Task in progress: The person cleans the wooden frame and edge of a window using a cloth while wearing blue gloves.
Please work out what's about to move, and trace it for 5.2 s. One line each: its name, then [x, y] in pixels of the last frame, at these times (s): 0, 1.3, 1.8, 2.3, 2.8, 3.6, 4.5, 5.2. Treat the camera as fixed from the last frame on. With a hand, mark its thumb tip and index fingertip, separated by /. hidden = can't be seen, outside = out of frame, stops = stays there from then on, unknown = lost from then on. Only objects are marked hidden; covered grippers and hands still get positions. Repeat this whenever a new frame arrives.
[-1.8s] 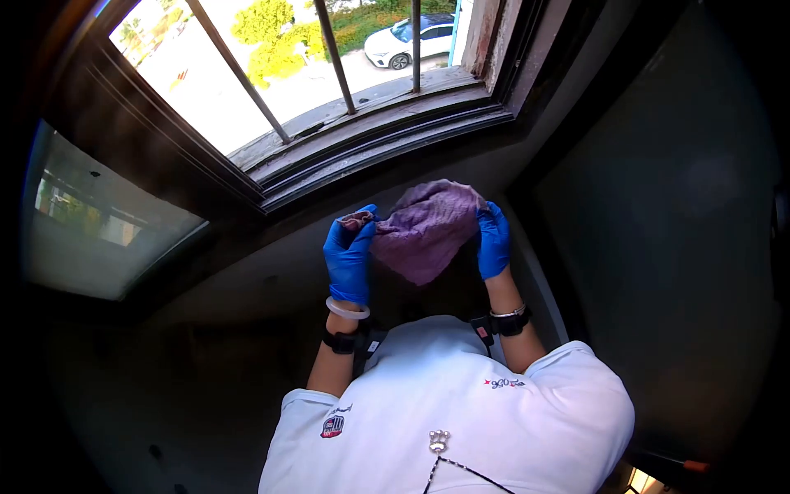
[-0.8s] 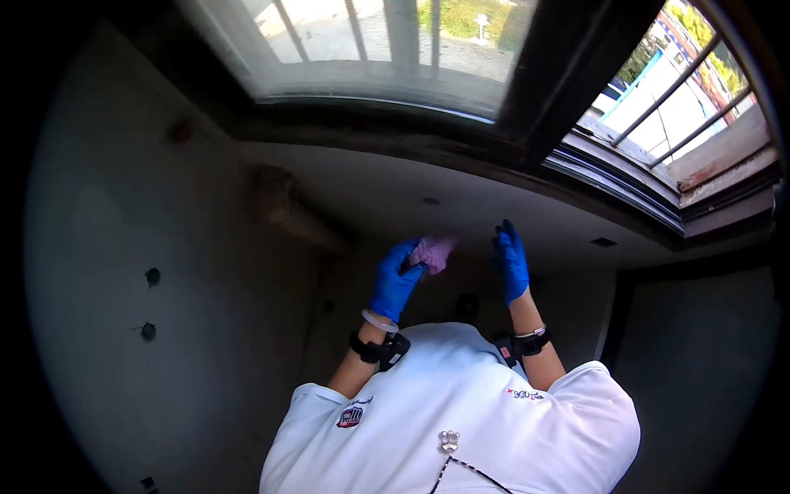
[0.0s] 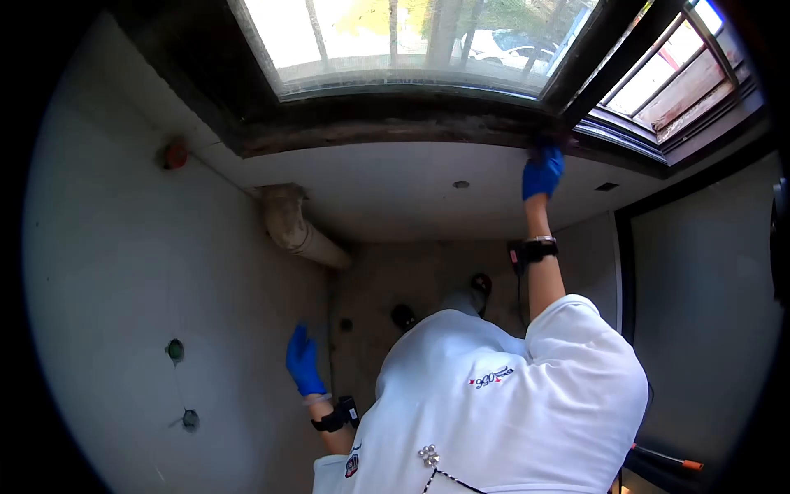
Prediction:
purple cleaning cloth: [547, 140] [338, 139] [544, 132] [237, 126] [493, 134] [469, 241] [485, 146] [587, 155]
left hand: [308, 339]/[299, 325] [322, 364]/[317, 351] [336, 335]/[326, 319] [334, 362]/[325, 347] [365, 323]/[358, 305] [437, 220]/[439, 214] [350, 344]/[339, 317] [372, 332]/[364, 300]
right hand: [541, 148]/[543, 134] [334, 148]/[328, 138] [540, 144]/[543, 124] [249, 144]/[231, 135] [503, 149]/[486, 130] [514, 223]/[485, 209] [482, 129]/[493, 121] [578, 151]/[592, 144]

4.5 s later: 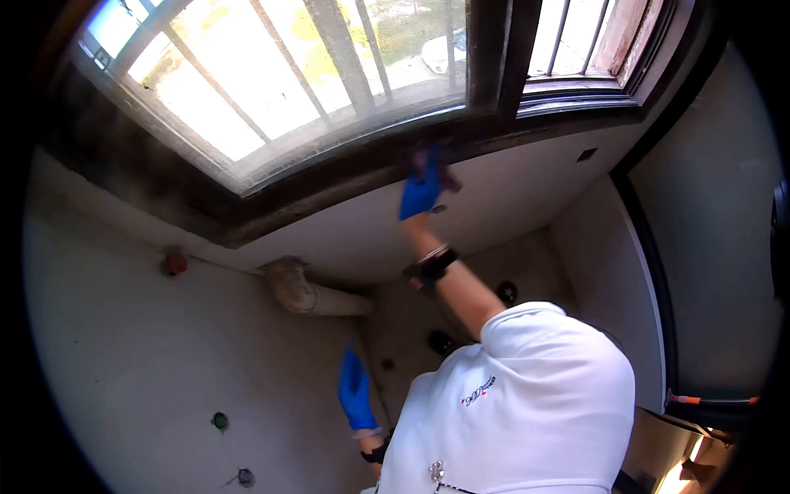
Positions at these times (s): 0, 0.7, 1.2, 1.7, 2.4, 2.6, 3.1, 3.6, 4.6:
purple cleaning cloth: [433, 168] [536, 137] [274, 231] [159, 190] [238, 241] [150, 218] [195, 189] [77, 136] [129, 82]
left hand: [366, 372]/[352, 352] [379, 359]/[365, 334] [356, 392]/[337, 375] [337, 418]/[319, 407] [338, 405]/[318, 391] [344, 411]/[325, 398] [345, 396]/[323, 385] [345, 409]/[325, 399] [358, 390]/[338, 380]
right hand: [423, 155]/[434, 141] [525, 136]/[538, 123] [286, 213]/[278, 192] [154, 199]/[135, 195] [227, 242]/[234, 239] [140, 225]/[145, 215] [197, 206]/[192, 199] [52, 140]/[61, 129] [128, 108]/[116, 93]

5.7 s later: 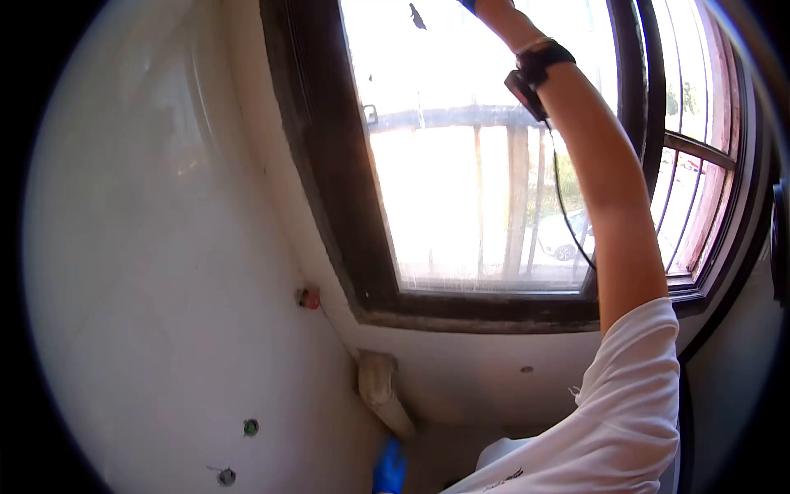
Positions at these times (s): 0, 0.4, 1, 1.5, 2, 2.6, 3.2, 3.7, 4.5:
purple cleaning cloth: [401, 73] [419, 41] [470, 213] [445, 215] [465, 302] [682, 374] [713, 377] [704, 417] hidden
left hand: [403, 455]/[394, 441] [445, 446]/[433, 428] [422, 472]/[413, 453] [452, 455]/[448, 434] [486, 464]/[488, 444] [648, 392]/[653, 370] [706, 375]/[707, 363] [700, 406]/[698, 403] unknown
right hand: outside [419, 47]/[401, 42] [450, 224]/[461, 222] [447, 223]/[440, 206] [452, 317]/[452, 302] [688, 365]/[686, 358] [717, 365]/[709, 363] [714, 413]/[708, 410] unknown

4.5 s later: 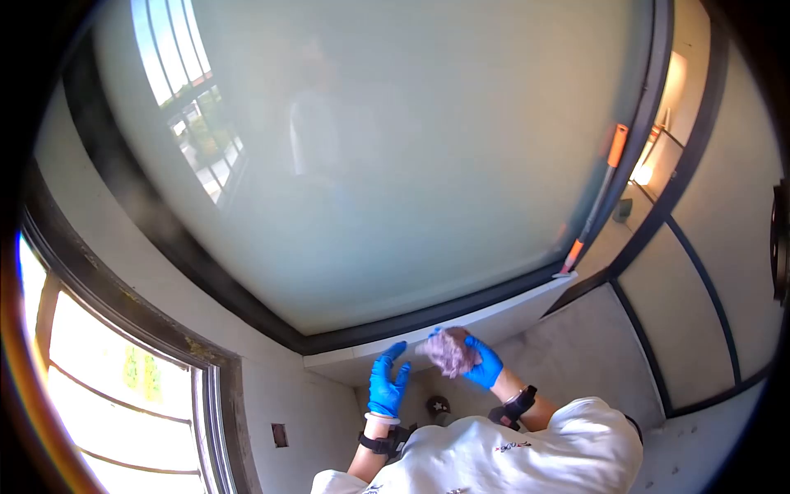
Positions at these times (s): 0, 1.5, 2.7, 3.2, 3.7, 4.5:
purple cleaning cloth: [448, 352] [141, 330] hidden [203, 360] [206, 369] [211, 384]
left hand: [406, 363]/[398, 346] [217, 490]/[198, 491] unknown
right hand: [467, 331]/[443, 327] [138, 342]/[128, 341] unknown

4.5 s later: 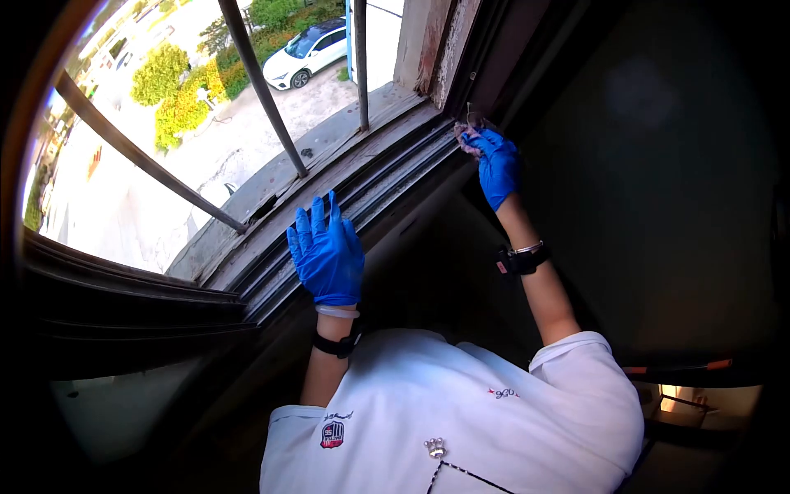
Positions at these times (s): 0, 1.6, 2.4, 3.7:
purple cleaning cloth: [473, 136] [423, 164] [433, 182] [453, 142]
left hand: [344, 221]/[332, 196] [287, 309]/[250, 280] [323, 250]/[307, 217] [346, 296]/[328, 274]
right hand: [482, 148]/[476, 142] [445, 169]/[445, 144] [450, 157]/[437, 142] [455, 133]/[448, 129]

